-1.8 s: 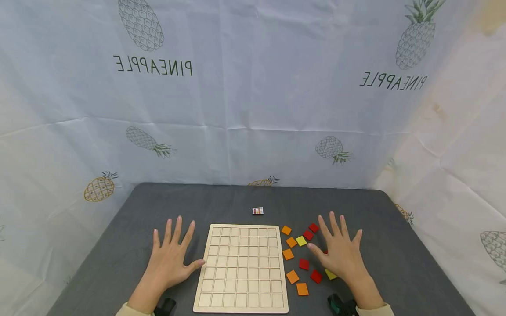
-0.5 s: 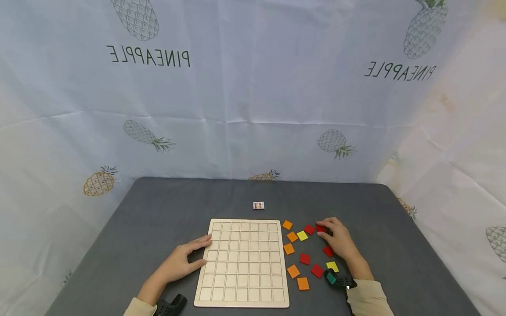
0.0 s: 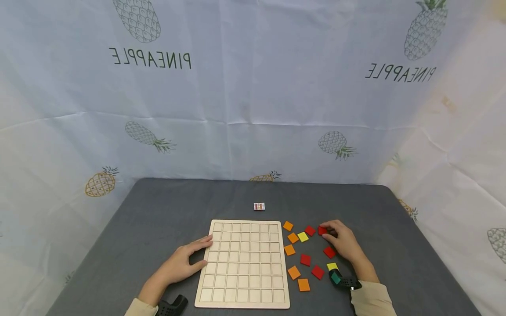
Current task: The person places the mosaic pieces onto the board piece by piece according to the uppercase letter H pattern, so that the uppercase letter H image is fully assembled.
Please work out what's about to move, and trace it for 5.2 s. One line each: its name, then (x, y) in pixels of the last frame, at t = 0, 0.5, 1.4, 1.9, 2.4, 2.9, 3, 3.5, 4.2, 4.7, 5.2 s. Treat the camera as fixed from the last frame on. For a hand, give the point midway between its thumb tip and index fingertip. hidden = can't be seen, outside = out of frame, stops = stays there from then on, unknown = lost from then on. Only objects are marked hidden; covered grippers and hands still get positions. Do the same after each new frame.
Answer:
red square mosaic tile: (323, 231) (315, 229) (273, 237) (246, 236) (228, 235) stops
right hand: (323, 233) (315, 233) (270, 240) (242, 238) (224, 237) (222, 237) (222, 238) (224, 235) (253, 230) (287, 229) (308, 231)

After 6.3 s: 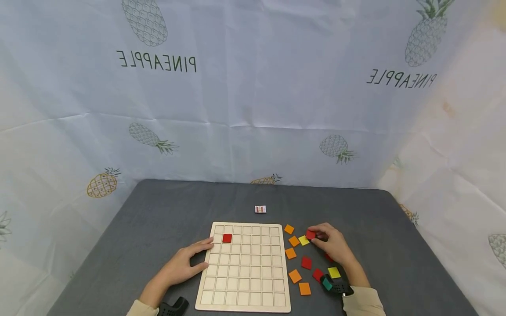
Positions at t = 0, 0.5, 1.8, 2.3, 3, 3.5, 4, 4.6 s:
red square mosaic tile: (311, 234) (306, 234) (256, 239) (234, 243) (225, 248) stops
right hand: (311, 237) (306, 237) (255, 241) (231, 245) (223, 250) (224, 248) (251, 239) (311, 247)

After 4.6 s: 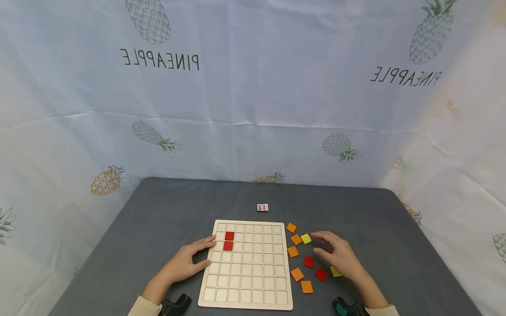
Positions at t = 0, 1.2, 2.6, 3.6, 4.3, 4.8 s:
red square mosaic tile: hidden (333, 253) (268, 244) (227, 254) stops
right hand: (313, 246) (332, 255) (265, 246) (222, 258) stops

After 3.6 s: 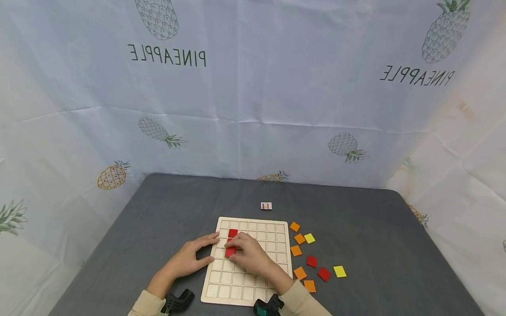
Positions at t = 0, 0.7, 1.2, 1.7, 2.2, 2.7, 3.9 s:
right hand: (226, 256) (224, 257) (225, 254) (236, 246) (274, 243) (303, 253) (310, 262)

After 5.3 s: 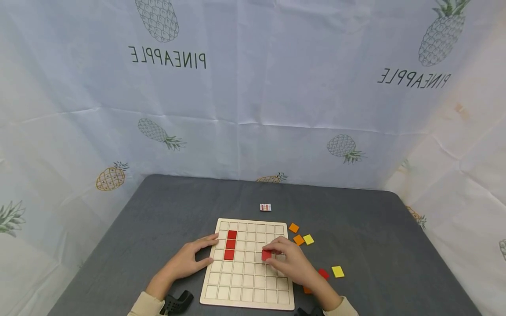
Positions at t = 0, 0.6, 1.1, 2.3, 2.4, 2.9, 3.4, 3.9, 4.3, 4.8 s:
red square mosaic tile: (266, 255) (232, 258) (228, 266) stops
right hand: (263, 258) (228, 263) (224, 271) (233, 257) (239, 255) (287, 262) (320, 276) (322, 279) (322, 281) (314, 275)

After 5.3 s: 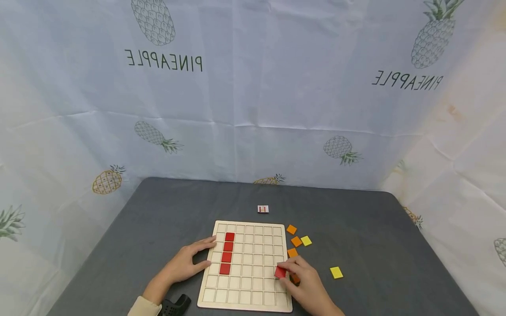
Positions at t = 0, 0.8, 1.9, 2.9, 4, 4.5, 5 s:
red square mosaic tile: (280, 273) (228, 283) (223, 281) stops
yellow square mosaic tile: (306, 241) (306, 241) (306, 241) (306, 241) (307, 243) (298, 241) (262, 249)
right hand: (278, 277) (224, 287) (220, 283) (277, 245) (307, 246) (298, 246) (261, 253)

